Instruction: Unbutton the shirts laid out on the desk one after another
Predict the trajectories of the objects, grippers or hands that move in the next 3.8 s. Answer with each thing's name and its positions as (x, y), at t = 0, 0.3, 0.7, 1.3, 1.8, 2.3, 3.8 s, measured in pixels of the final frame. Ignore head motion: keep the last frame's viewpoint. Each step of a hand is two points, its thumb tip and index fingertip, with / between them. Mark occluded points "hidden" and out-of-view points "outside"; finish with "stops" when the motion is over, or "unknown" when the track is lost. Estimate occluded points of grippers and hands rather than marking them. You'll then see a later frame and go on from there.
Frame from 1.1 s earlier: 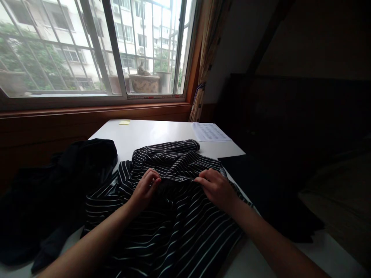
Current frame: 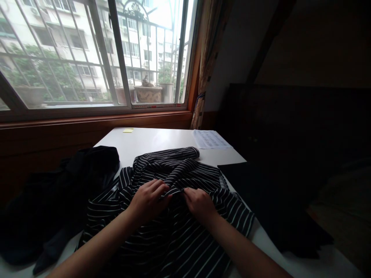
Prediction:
black shirt with white stripes: (171, 216) (172, 220) (172, 213) (171, 208) stops
left hand: (170, 195)/(170, 192) (182, 194)/(181, 195) (180, 189)/(179, 195) (181, 189)/(178, 194) (181, 190)/(179, 194) (182, 191)/(179, 197) (179, 186)/(175, 192)
right hand: (184, 193)/(184, 197) (185, 194)/(184, 197) (185, 194)/(185, 198) (184, 196)/(184, 201) (184, 197)/(184, 203) (183, 201)/(185, 207) (184, 202)/(183, 203)

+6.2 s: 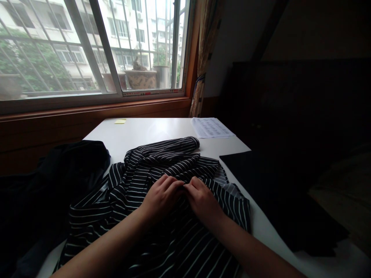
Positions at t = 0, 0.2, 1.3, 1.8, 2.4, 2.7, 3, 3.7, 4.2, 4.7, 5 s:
left hand: (182, 193)/(187, 187) (181, 192)/(180, 192) (178, 188)/(175, 193) (179, 192)/(179, 191) (178, 191)/(179, 191) (178, 193)/(179, 191) (178, 194)/(180, 191) (179, 194)/(177, 198) stops
right hand: (186, 190)/(183, 194) (186, 191)/(183, 194) (184, 194)/(181, 196) (186, 191)/(185, 192) (184, 196)/(182, 196) (184, 195)/(183, 196) (185, 193)/(183, 197) (183, 201)/(179, 203) (183, 201)/(180, 202) stops

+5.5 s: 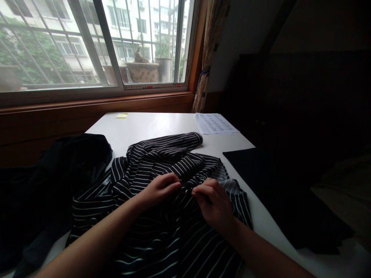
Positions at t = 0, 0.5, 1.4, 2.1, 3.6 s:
black shirt with white stripes: (167, 210) (167, 208) (164, 208) (168, 209) (174, 216)
left hand: (181, 185)/(179, 189) (179, 180)/(177, 185) (156, 160)/(156, 161) (174, 179)/(173, 180) (182, 202)/(185, 185)
right hand: (196, 193)/(194, 192) (192, 194)/(192, 192) (182, 213)/(180, 211) (186, 191)/(189, 167) (272, 162)/(269, 162)

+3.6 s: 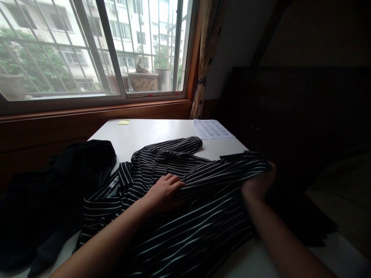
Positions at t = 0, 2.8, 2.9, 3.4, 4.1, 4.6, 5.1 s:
black shirt with white stripes: (177, 215) (64, 190) (66, 190) (58, 183) (62, 186) stops
black polo shirt with striped cuffs: (285, 202) (285, 202) (285, 202) (285, 202) (285, 202) (280, 187) (243, 177)
left hand: (183, 202)/(186, 187) (70, 151)/(72, 154) (68, 151)/(69, 153) (61, 139)/(63, 134) (83, 185)/(89, 171) (142, 214)/(160, 212) (146, 215)/(159, 209)
right hand: (262, 164)/(259, 164) (192, 197)/(188, 195) (192, 197)/(187, 196) (192, 196)/(187, 195) (242, 184)/(243, 173) (255, 193)/(251, 184) (221, 193)/(211, 184)

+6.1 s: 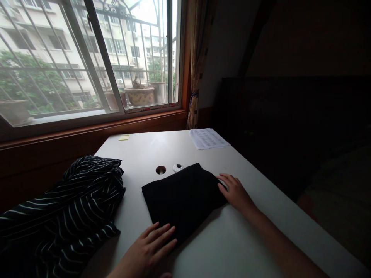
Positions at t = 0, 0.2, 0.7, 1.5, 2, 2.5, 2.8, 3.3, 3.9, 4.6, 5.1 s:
black polo shirt with striped cuffs: (183, 199) (182, 200) (176, 203) (170, 212) (164, 222) (160, 229) (156, 232) (167, 229) (167, 222) (161, 226) (160, 212)
left hand: (168, 268)/(178, 242) (173, 270)/(187, 261) (159, 253)/(172, 246) (151, 238)/(163, 233) (147, 229)/(156, 225) (135, 209)/(135, 198) (138, 215)/(136, 200) (143, 220)/(147, 213) (141, 219)/(144, 203) (143, 217)/(145, 206) (129, 207)/(128, 200)
right hand: (220, 185)/(215, 179) (214, 181)/(214, 175) (218, 183)/(214, 177) (222, 189)/(229, 183) (212, 181)/(213, 174) outside (193, 217)/(188, 206) (206, 182)/(199, 178) (163, 191)/(154, 184) (166, 192)/(162, 193) (240, 191)/(236, 189)

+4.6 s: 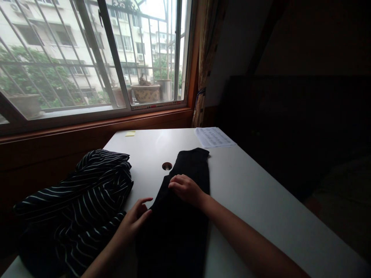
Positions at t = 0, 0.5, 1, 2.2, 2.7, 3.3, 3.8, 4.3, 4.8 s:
black polo shirt with striped cuffs: (177, 216) (180, 201) (208, 223) (194, 220) (187, 229) (190, 233) (192, 234) (195, 222) (196, 214)
left hand: (152, 209)/(153, 199) (138, 199)/(137, 193) (135, 277)/outside (130, 236)/(148, 228) (160, 202)/(168, 197) (169, 208)/(172, 193) (182, 192)/(187, 189) (180, 184)/(182, 178) (186, 187)/(188, 186)
right hand: (173, 187)/(170, 188) (248, 189)/(244, 187) (272, 201)/(267, 198) (253, 179)/(254, 174) (192, 181)/(186, 174) (190, 188)/(185, 183) (191, 191)/(188, 190) (191, 185)/(189, 185) (193, 184)/(190, 185)

